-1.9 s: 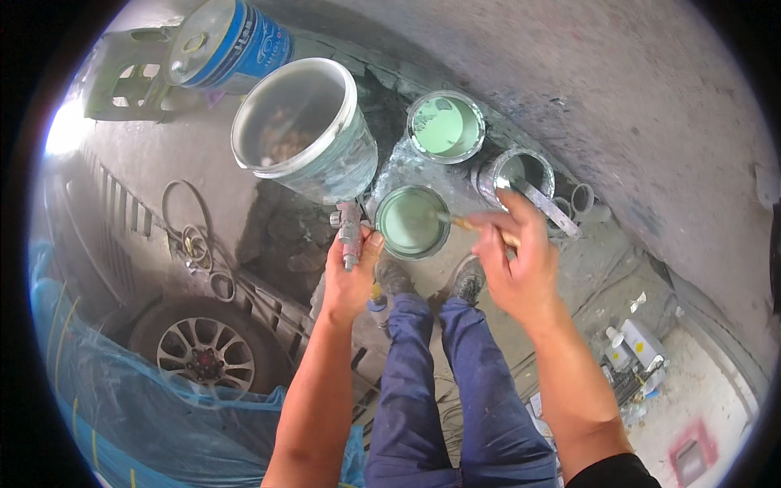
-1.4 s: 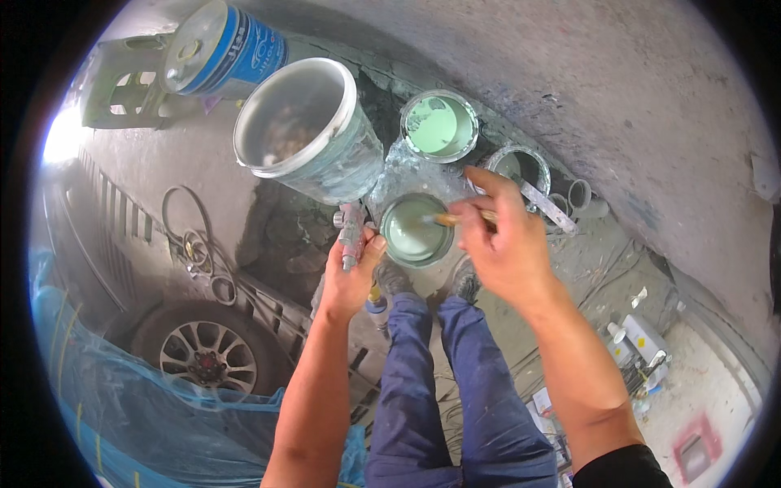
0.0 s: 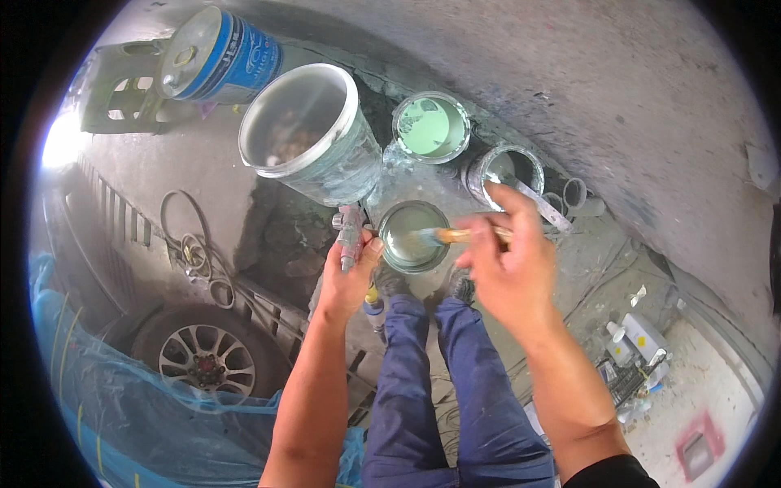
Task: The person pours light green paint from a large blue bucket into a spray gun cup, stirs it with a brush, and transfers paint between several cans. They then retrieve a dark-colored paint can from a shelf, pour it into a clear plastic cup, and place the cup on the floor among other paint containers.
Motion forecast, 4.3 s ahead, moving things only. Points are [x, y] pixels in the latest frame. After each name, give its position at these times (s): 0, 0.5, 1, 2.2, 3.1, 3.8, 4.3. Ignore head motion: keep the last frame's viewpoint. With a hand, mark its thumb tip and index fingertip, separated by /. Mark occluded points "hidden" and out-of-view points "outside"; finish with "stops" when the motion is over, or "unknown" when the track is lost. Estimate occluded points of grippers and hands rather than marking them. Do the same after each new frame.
spray gun with paint cup: [323, 156] [326, 155] [316, 154] [304, 171] [274, 192] [221, 233] [287, 230]
round spray gun cup lid: [414, 237] [417, 238] [412, 248] [400, 245] [376, 234] [317, 242] [389, 256]
small wooden paintbrush: [449, 235] [444, 265] [428, 291] [442, 231] [414, 246] [399, 179] hidden
left hand: [378, 241]/[376, 244] [379, 241]/[375, 245] [373, 241]/[373, 250] [364, 249]/[358, 254] [340, 247]/[340, 250] [289, 259]/[292, 264] [352, 268]/[351, 272]
right hand: [469, 230]/[479, 196] [458, 253]/[465, 213] [450, 302]/[438, 266] [452, 241]/[452, 205] [445, 241]/[464, 206] [414, 198]/[427, 180] [417, 279]/[427, 255]

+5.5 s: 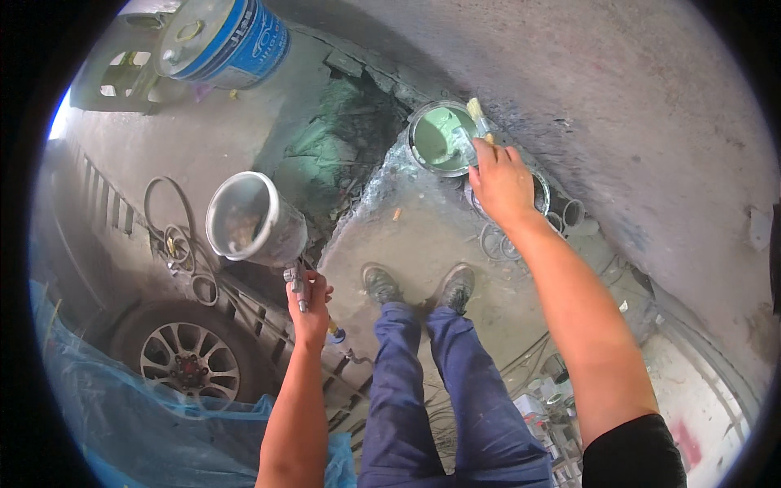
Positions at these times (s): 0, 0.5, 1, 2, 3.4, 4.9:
spray gun with paint cup: [271, 234] [264, 215] [280, 223] [371, 179] [258, 240] [261, 371]
round spray gun cup lid: [466, 146] [491, 149] [495, 169] [548, 266] [488, 267] [310, 302]
small wooden paintbrush: [481, 122] [511, 129] [519, 147] [567, 257] [512, 248] [298, 258]
left hand: [320, 279]/[311, 275] [306, 260]/[295, 258] [320, 271]/[310, 273] [371, 247]/[354, 231] [306, 279]/[300, 277] [308, 382]/[316, 384]
right hand: [477, 168]/[485, 139] [483, 177]/[495, 150] [500, 188]/[518, 168] [553, 287]/[560, 280] [500, 280]/[520, 266] [330, 306]/[333, 265]

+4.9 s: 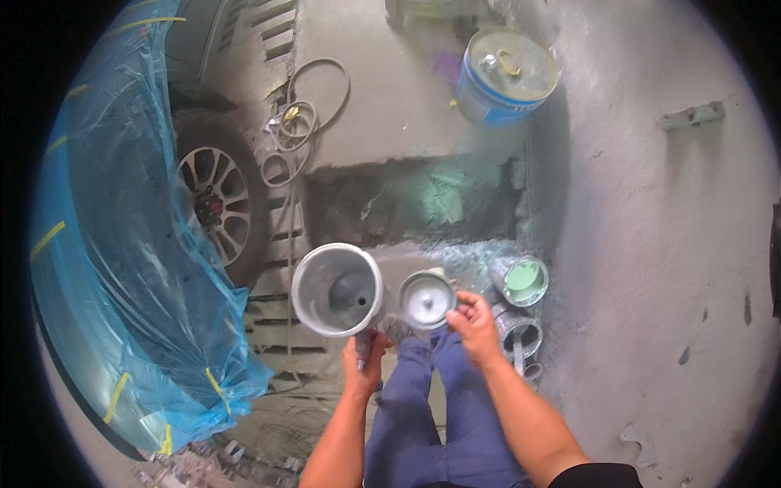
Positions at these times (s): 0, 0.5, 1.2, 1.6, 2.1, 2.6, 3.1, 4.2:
spray gun with paint cup: [343, 300] [312, 315] [338, 356] [402, 363] outside outside outside [455, 432]
round spray gun cup lid: [427, 300] [380, 313] [387, 340] [362, 405] [335, 474] outside [354, 486] [360, 469]
small wooden paintbrush: [442, 274] [416, 294] [512, 76] [512, 76] hidden hidden hidden hidden
left hand: [379, 337]/[375, 340] [357, 337]/[354, 336] [370, 356]/[367, 360] [406, 401]/[386, 391] outside outside [396, 487]/[399, 481] [432, 387]/[434, 385]
right hand: [445, 315]/[454, 295] [427, 307]/[426, 291] [505, 172]/[511, 157] [447, 331]/[439, 323] [352, 478]/[333, 456] outside outside/[337, 478] [356, 474]/[348, 471]

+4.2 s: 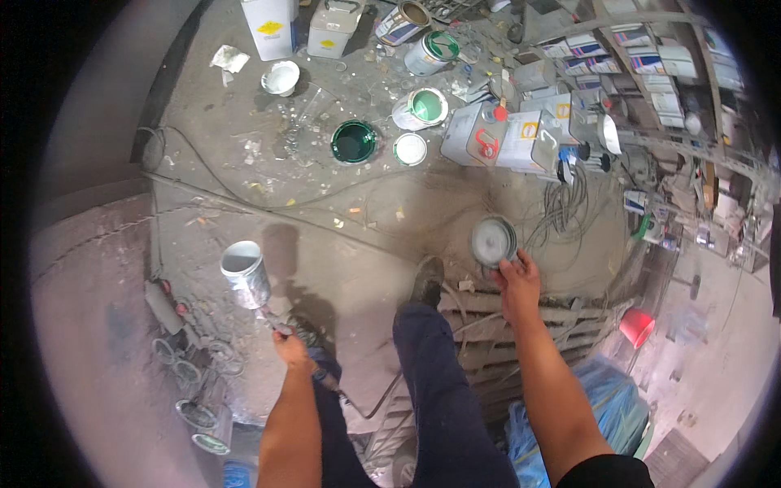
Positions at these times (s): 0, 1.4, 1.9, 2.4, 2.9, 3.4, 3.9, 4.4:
spray gun with paint cup: [253, 288] [314, 267] stops
round spray gun cup lid: [493, 242] [548, 152] stops
left hand: [289, 325]/[286, 325] [361, 410]/[343, 401] [427, 379]/[409, 353] [511, 267]/[498, 259] [648, 246]/[640, 241] [661, 220]/[654, 218] [675, 207]/[669, 201] [691, 188]/[684, 182]
right hand: [504, 262]/[517, 251] [511, 238]/[510, 231] [519, 360]/[512, 350] [578, 363]/[576, 357] [601, 359]/[602, 353] [628, 331]/[625, 325] [657, 300]/[652, 294] [658, 279]/[653, 275]

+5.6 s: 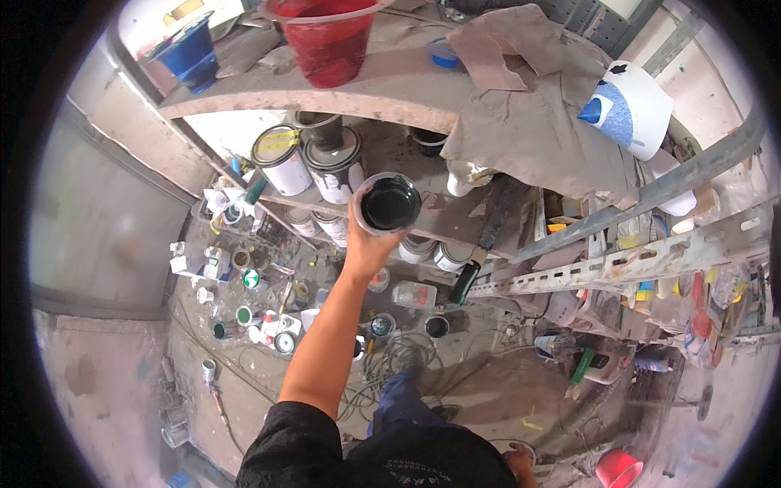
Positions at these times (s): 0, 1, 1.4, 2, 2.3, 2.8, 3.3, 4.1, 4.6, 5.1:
plastic cup of dark paint: [387, 205] outside [268, 484] [315, 401] [369, 260] [394, 186] stops
plastic bag of stacked cups: [709, 204] [709, 204] [709, 204] [709, 204] [709, 204] [709, 204] [709, 204] [743, 211] [747, 332] [731, 349]
left hand: [409, 228]/[371, 185] [301, 477]/[247, 434] [286, 472]/[238, 426] [341, 383]/[302, 334] [382, 261]/[343, 229] [399, 197]/[368, 181] [378, 303]/[367, 290] [479, 357]/[478, 341] [714, 379]/[721, 296] [701, 361]/[715, 291]
right hand: [504, 454]/[506, 447] [487, 453]/[485, 449] [477, 443]/[476, 436] [596, 415]/[606, 401] [647, 382]/[659, 365] [679, 371]/[689, 354] [722, 246]/[731, 234] [737, 227]/[752, 215] [693, 365]/[718, 340] [699, 445]/[718, 428]

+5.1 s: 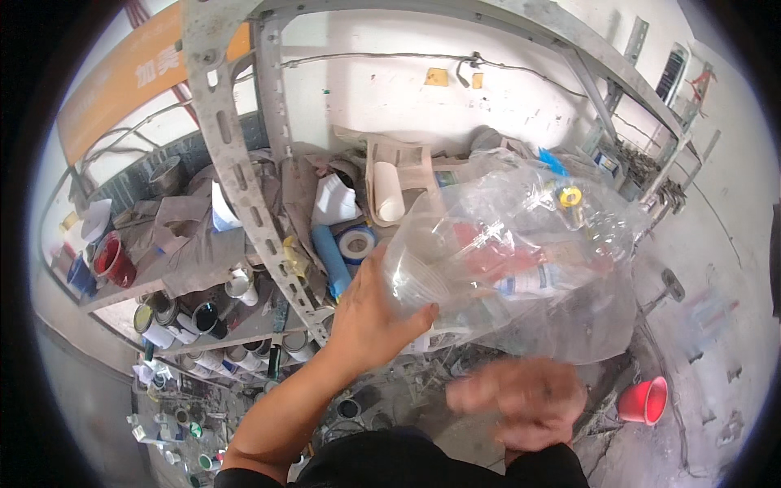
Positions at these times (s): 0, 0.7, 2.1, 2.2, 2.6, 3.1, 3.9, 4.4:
plastic cup of dark paint: [209, 320] [209, 320] [209, 320] [209, 320] [208, 321] [196, 325] [137, 451] [137, 451]
clear plastic cup: hidden hidden [236, 477] [225, 487] outside outside [173, 487] outside
left hand: [433, 311]/[386, 245] [446, 320]/[409, 246] [248, 480]/[231, 469] outside/[221, 482] outside outside outside/[159, 465] outside/[160, 469]
right hand: [474, 400]/[473, 368] [464, 297]/[464, 271] [247, 382]/[247, 358] [240, 365]/[246, 343] [218, 331]/[236, 313] [204, 334]/[219, 313] [179, 466]/[155, 406] [180, 467]/[157, 408]

